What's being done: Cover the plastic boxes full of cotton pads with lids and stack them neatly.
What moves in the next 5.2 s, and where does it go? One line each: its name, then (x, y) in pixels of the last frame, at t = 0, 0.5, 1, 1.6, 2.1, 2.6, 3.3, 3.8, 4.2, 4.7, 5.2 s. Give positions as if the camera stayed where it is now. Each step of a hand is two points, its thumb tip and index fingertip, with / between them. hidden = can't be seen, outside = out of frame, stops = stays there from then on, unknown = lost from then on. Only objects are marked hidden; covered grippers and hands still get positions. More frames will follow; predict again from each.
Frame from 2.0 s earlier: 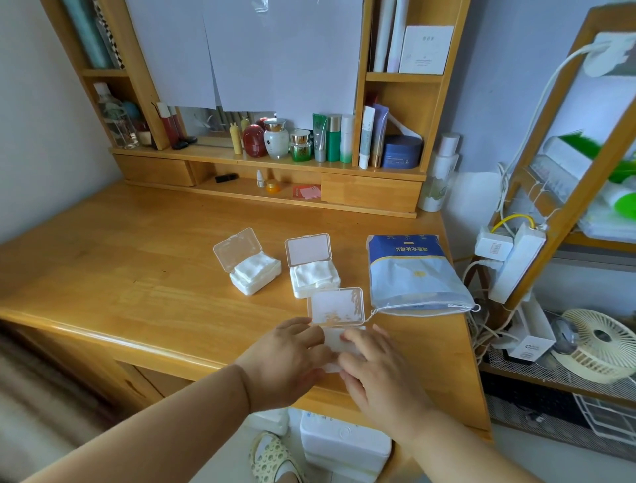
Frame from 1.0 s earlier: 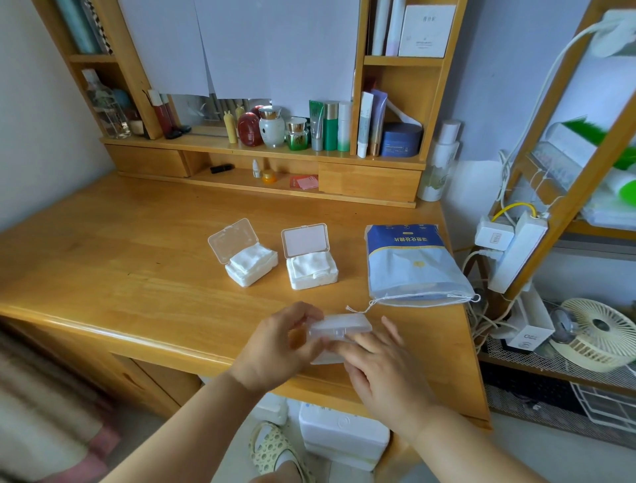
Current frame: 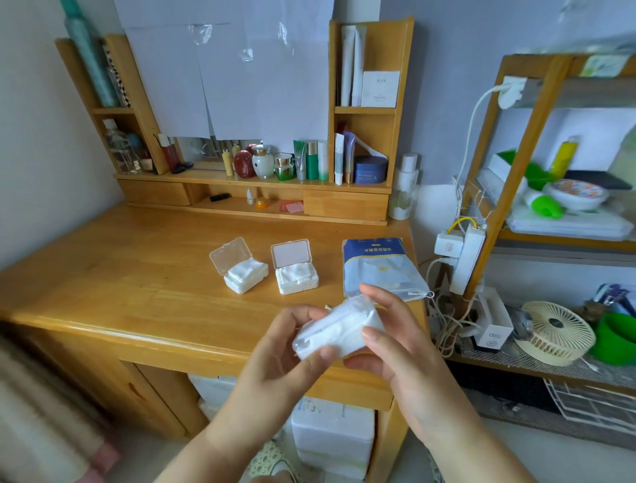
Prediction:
clear plastic box of cotton pads: (339, 331) (351, 375) (351, 388) (354, 387) (355, 373) (357, 380) (349, 381) (336, 370) (287, 346) (193, 295) (188, 292)
left hand: (338, 349)/(330, 323) (340, 367)/(343, 348) (352, 384)/(345, 356) (352, 374)/(358, 356) (321, 375)/(322, 321) (316, 374)/(346, 343) (358, 405)/(339, 350) (349, 391)/(336, 352) (297, 358)/(290, 339) (190, 317)/(192, 293) (293, 291)/(278, 259)
right hand: (362, 336)/(355, 287) (388, 376)/(371, 313) (383, 363)/(372, 344) (401, 361)/(364, 328) (389, 385)/(361, 323) (373, 388)/(366, 338) (373, 409)/(353, 346) (343, 385)/(339, 352) (291, 349)/(298, 319) (297, 327)/(294, 311) (310, 293)/(323, 262)

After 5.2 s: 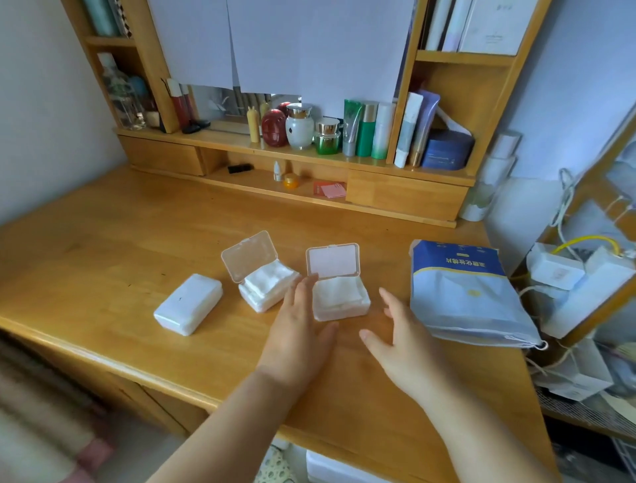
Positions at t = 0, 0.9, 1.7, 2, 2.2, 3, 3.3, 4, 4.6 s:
clear plastic box of cotton pads: (340, 296) outside hidden hidden hidden outside outside outside outside
left hand: (333, 319)/(316, 271) outside unknown
right hand: (360, 328)/(379, 282) outside/(538, 409) unknown

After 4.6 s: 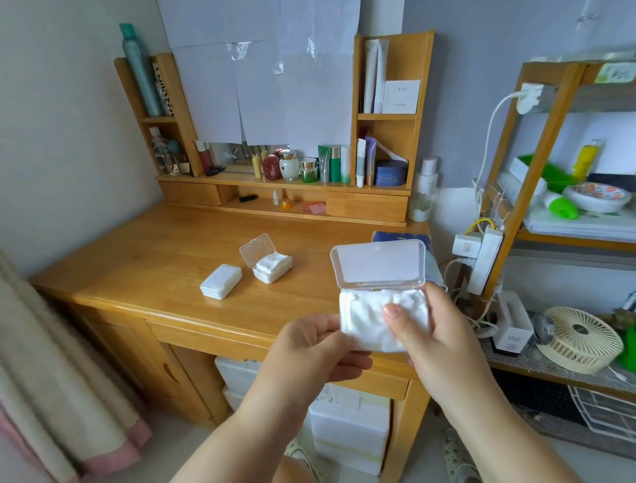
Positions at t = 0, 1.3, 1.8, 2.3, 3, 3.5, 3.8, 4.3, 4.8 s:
clear plastic box of cotton pads: (384, 318) (386, 341) (380, 341) (380, 339) (392, 349) (379, 339) (378, 340) (383, 335) (378, 333)
left hand: (355, 338)/(372, 329) (344, 323)/(368, 315) (350, 363)/(366, 325) (355, 325)/(368, 327) (383, 356)/(388, 333) (381, 344)/(377, 325) (390, 346)/(379, 330) (397, 338)/(391, 321) (369, 329)/(379, 322)
right hand: (389, 305)/(387, 298) (388, 331)/(387, 317) (382, 328)/(379, 315) (384, 327)/(380, 317) (396, 336)/(386, 317) (381, 344)/(382, 299) (391, 341)/(379, 306) (391, 334)/(392, 310) (387, 337)/(376, 303)

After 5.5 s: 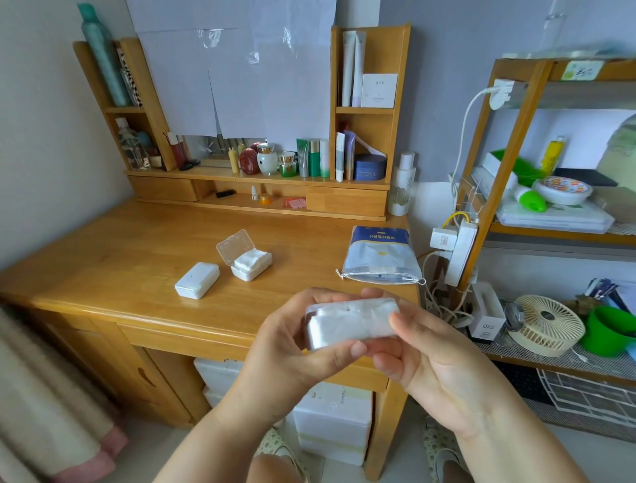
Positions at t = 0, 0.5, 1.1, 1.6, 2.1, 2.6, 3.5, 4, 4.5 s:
clear plastic box of cotton pads: (352, 323) (353, 324) (345, 334) (346, 336) (338, 352) (274, 325) (192, 267) stops
clear plastic box of cotton pads: (251, 264) (251, 264) (251, 264) (251, 264) (251, 264) (251, 264) (253, 255) (308, 294) (322, 304)
left hand: (369, 350)/(358, 302) (364, 342)/(356, 307) (363, 344)/(351, 312) (361, 343)/(356, 311) (362, 355)/(355, 311) (279, 321)/(278, 299) (263, 268)/(249, 242) (309, 313)/(315, 297) (322, 336)/(292, 280)
right hand: (387, 330)/(359, 302) (383, 334)/(364, 298) (365, 330)/(346, 309) (364, 311)/(350, 291) (362, 316)/(344, 326) (287, 290)/(279, 289) (293, 304)/(299, 303) (332, 316)/(332, 298) (333, 311)/(341, 288)

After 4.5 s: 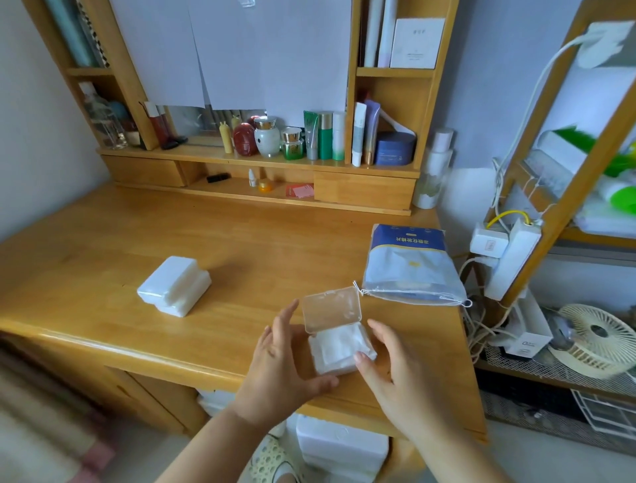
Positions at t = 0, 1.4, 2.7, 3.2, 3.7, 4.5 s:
clear plastic box of cotton pads: (341, 347) (418, 448) (403, 442) (359, 343) (362, 335) (356, 337)
left hand: (339, 386)/(299, 304) (355, 394)/(380, 431) (367, 385)/(372, 394) (324, 323)/(329, 320) (361, 340)/(362, 327) (354, 320)/(351, 319)
right hand: (356, 354)/(364, 316) (407, 394)/(402, 393) (406, 370)/(388, 385) (384, 336)/(383, 315) (380, 336)/(378, 326) (371, 325)/(355, 311)

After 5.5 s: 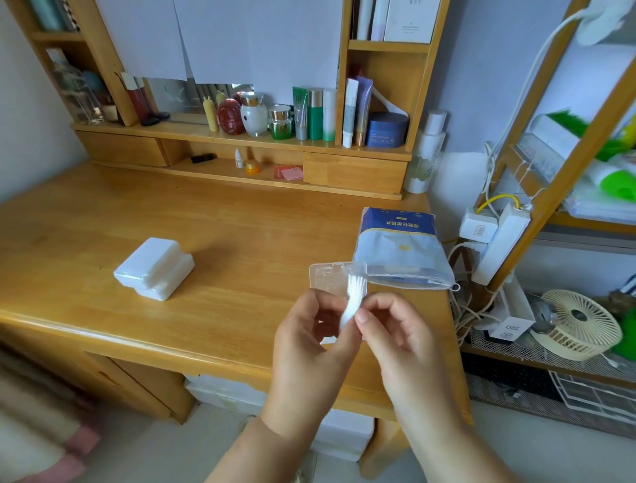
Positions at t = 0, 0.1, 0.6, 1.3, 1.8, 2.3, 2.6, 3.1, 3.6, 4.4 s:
folded white cotton pads: (351, 299) (352, 293) (352, 306) (324, 297) (331, 310) (327, 309) (318, 311) (316, 312) (316, 310) hidden
folded white cotton pads: (358, 299) (361, 293) (366, 306) (386, 300) (393, 298) (375, 285) (339, 295) (335, 301) (339, 304) (339, 299)
left hand: (361, 315)/(352, 311) (362, 316)/(358, 305) (357, 303)/(359, 311) (306, 295)/(292, 281) (317, 308)/(326, 302) (313, 308)/(321, 303) (319, 313)/(324, 312) (309, 333)/(309, 338) (305, 335)/(302, 336) (304, 337)/(310, 328)
right hand: (356, 316)/(355, 315) (359, 310)/(355, 310) (363, 318)/(358, 314) (395, 302)/(391, 293) (403, 299)/(399, 292) (369, 292)/(361, 282) (331, 317)/(322, 305) (329, 319)/(314, 306) (324, 323)/(319, 307) (336, 326)/(331, 307)

